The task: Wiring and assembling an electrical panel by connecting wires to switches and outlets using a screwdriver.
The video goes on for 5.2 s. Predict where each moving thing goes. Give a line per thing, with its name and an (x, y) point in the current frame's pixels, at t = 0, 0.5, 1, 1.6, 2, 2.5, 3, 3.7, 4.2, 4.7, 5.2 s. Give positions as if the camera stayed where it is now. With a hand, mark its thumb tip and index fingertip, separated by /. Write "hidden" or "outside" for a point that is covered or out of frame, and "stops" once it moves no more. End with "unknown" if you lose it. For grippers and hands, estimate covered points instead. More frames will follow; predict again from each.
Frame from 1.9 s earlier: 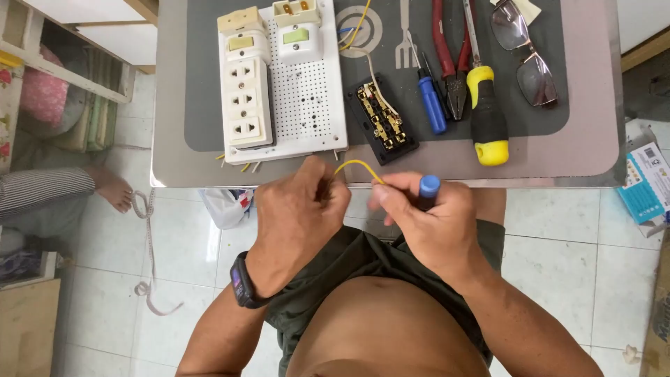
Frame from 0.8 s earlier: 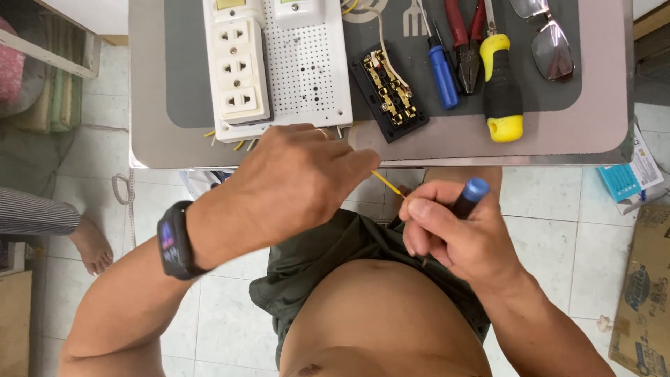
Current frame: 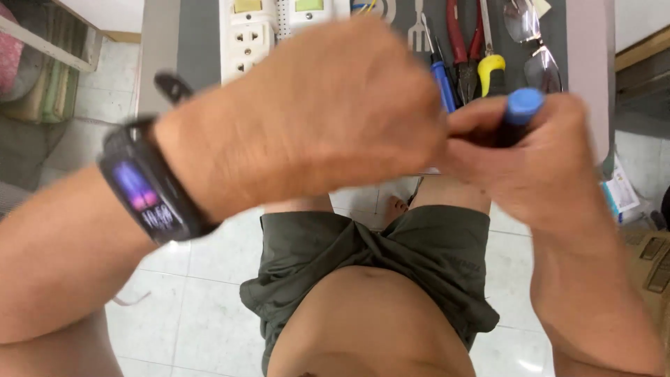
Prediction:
short yellow wire: (357, 80) (399, 49) (353, 128) (429, 112) (444, 134) (413, 135) (408, 113) (403, 57) (399, 42) (399, 43) (395, 53)
black socket base with brass contacts: (390, 93) (390, 93) (390, 93) (390, 93) (390, 93) (398, 95) (396, 98) (399, 94) (403, 95) (405, 101) (406, 107)
black screwdriver with blue cap: (515, 120) (509, 89) (428, 185) (479, 160) (492, 140) (431, 173) (443, 136) (443, 71) (416, 41) (407, 41) (401, 48)
left hand: (390, 105)/(350, 138) (369, 107)/(370, 115) (357, 167)/(359, 171) (405, 176)/(408, 164) (383, 148)/(394, 141) (374, 95)/(354, 112) (387, 84)/(354, 109) (383, 89)/(371, 105) (371, 82)/(372, 98) (382, 91)/(386, 96) (384, 117)/(404, 99)
right hand: (424, 151)/(436, 128) (427, 116)/(435, 102) (383, 188)/(384, 167) (428, 151)/(422, 139) (432, 136)/(437, 131) (414, 146)/(410, 143) (421, 127)/(419, 132) (419, 69)/(460, 96) (400, 59)/(444, 61) (405, 66)/(439, 66) (402, 73)/(439, 60)

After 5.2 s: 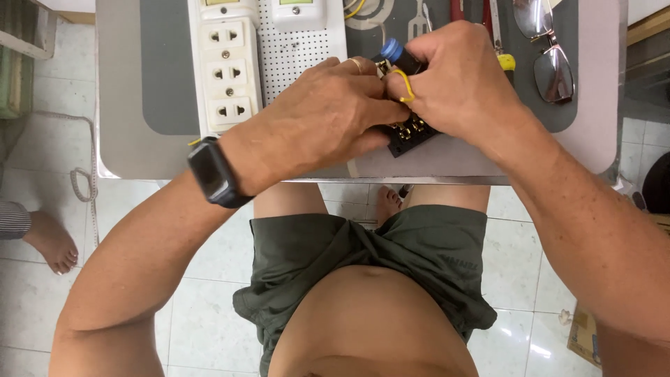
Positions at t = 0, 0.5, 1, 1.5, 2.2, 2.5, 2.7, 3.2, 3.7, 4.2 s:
short yellow wire: (401, 75) (422, 77) (419, 81) (400, 50) stops
black screwdriver with blue cap: (402, 59) (425, 57) (421, 63) (558, 71) (479, 81) (475, 90) (462, 76) (462, 85) (445, 88) (440, 99)
left hand: (384, 134)/(406, 116) (394, 114)/(368, 124) (368, 103)/(357, 117) (364, 86)/(348, 112) (383, 91)/(378, 115) (382, 93)/(375, 118) (380, 92)/(373, 117) (373, 95)/(366, 117) (367, 94)/(354, 116) (372, 97)/(362, 115)
right hand: (402, 84)/(445, 74) (418, 80)/(462, 85) (409, 86)/(457, 88) (575, 36)/(547, 24) (469, 68)/(499, 23) (443, 77)/(470, 46) (423, 82)/(450, 59) (416, 82)/(472, 87) (431, 73)/(395, 62) (407, 70)/(414, 75)

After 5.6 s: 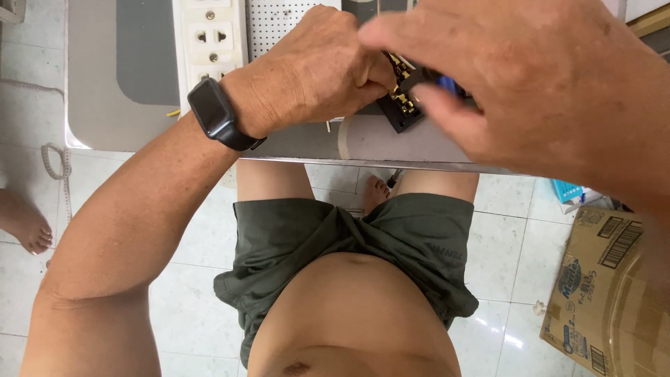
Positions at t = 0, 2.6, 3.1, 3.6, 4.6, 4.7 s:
black socket base with brass contacts: (401, 92) (411, 98) (413, 98) (410, 101) (403, 82) (403, 82)
black screwdriver with blue cap: hidden (467, 58) (453, 61) (438, 64) (576, 26) (576, 26)
left hand: (374, 65)/(353, 90) (408, 83)/(398, 98) (410, 76)/(395, 99) (414, 80)/(405, 93) (278, 236)/(247, 265) (301, 218)/(271, 249)
right hand: (418, 68)/(382, 50) (438, 76)/(496, 61) unknown

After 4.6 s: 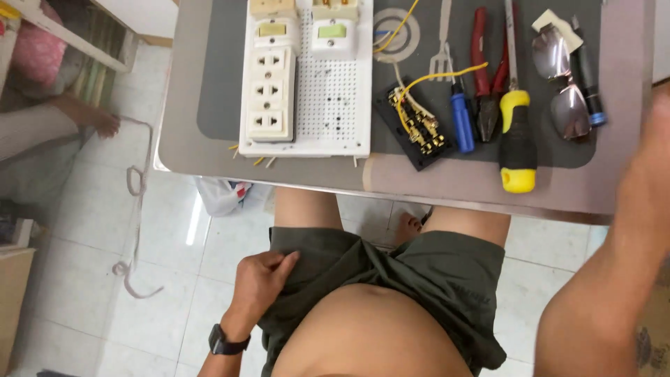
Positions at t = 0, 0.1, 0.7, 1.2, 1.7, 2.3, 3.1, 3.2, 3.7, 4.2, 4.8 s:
short yellow wire: (424, 79) (424, 79) (450, 57) (467, 178) outside outside outside outside outside outside outside
black socket base with brass contacts: (414, 126) (414, 126) (416, 94) (450, 172) (398, 296) outside outside outside outside outside outside
short white wire: (403, 86) (403, 86) (419, 47) (472, 161) (416, 260) outside outside outside outside outside outside
left hand: (299, 254)/(268, 277) (316, 237)/(287, 262) (376, 167)/(370, 143) (405, 197)/(398, 134) outside outside outside outside outside outside outside

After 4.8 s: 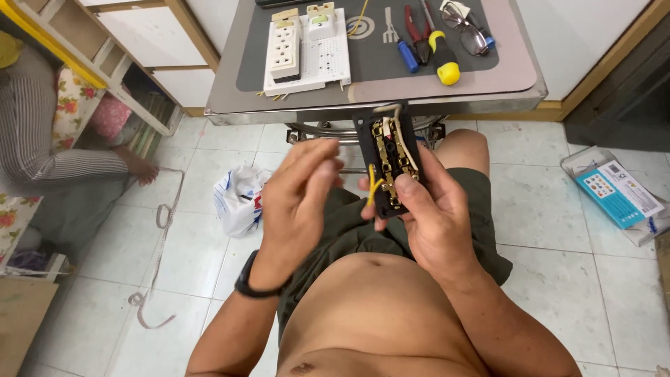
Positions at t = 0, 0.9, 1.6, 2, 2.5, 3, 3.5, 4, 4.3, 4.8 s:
short yellow wire: (373, 188) (369, 176) (372, 173) hidden hidden hidden hidden hidden hidden hidden
black socket base with brass contacts: (390, 159) (405, 163) (391, 158) (385, 154) (394, 155) (398, 157) (407, 177) (392, 193) (391, 182) (376, 198)
short white wire: (398, 128) (425, 133) (375, 148) (372, 149) (417, 153) (422, 150) (438, 137) (431, 172) (418, 174) (409, 174)
left hand: (330, 170)/(346, 150) (351, 183)/(354, 172) (348, 122)/(345, 132) (340, 131)/(340, 143) (401, 160)/(418, 154) (411, 153)/(421, 157) (431, 133)/(444, 136) (429, 158)/(431, 151) (407, 166)/(419, 153) (377, 266)/(384, 157)
right hand: (398, 177)/(384, 144) (419, 183)/(398, 148) (417, 171)/(406, 131) (418, 170)/(401, 136) (423, 165)/(388, 149) (428, 165)/(393, 145) (430, 162)/(394, 173) (421, 178)/(400, 144) (414, 175)/(384, 158) (398, 216)/(381, 204)

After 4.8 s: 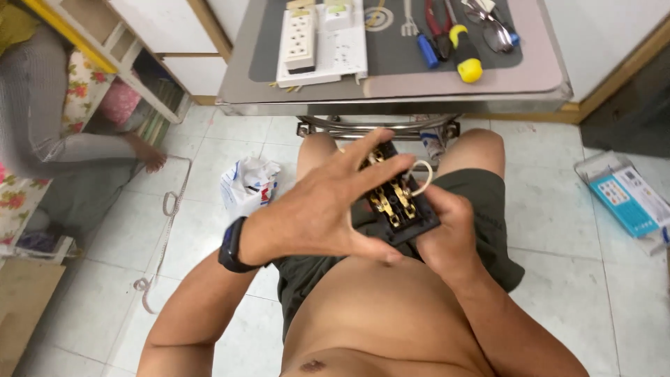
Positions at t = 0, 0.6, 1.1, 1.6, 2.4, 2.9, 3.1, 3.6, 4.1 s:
short yellow wire: hidden hidden (319, 60) hidden hidden outside stops
black socket base with brass contacts: (393, 194) (322, 187) (283, 19) outside outside outside stops
short white wire: (427, 171) (356, 112) (298, 64) outside outside outside stops
left hand: (392, 265)/(407, 152) (331, 242)/(320, 139) (287, 54)/outside outside unknown
right hand: (413, 214)/(397, 200) (371, 204)/(362, 187) (384, 127)/(382, 102) outside (349, 25)/(361, 26) (354, 23)/(364, 21) (350, 19)/(362, 18) stops

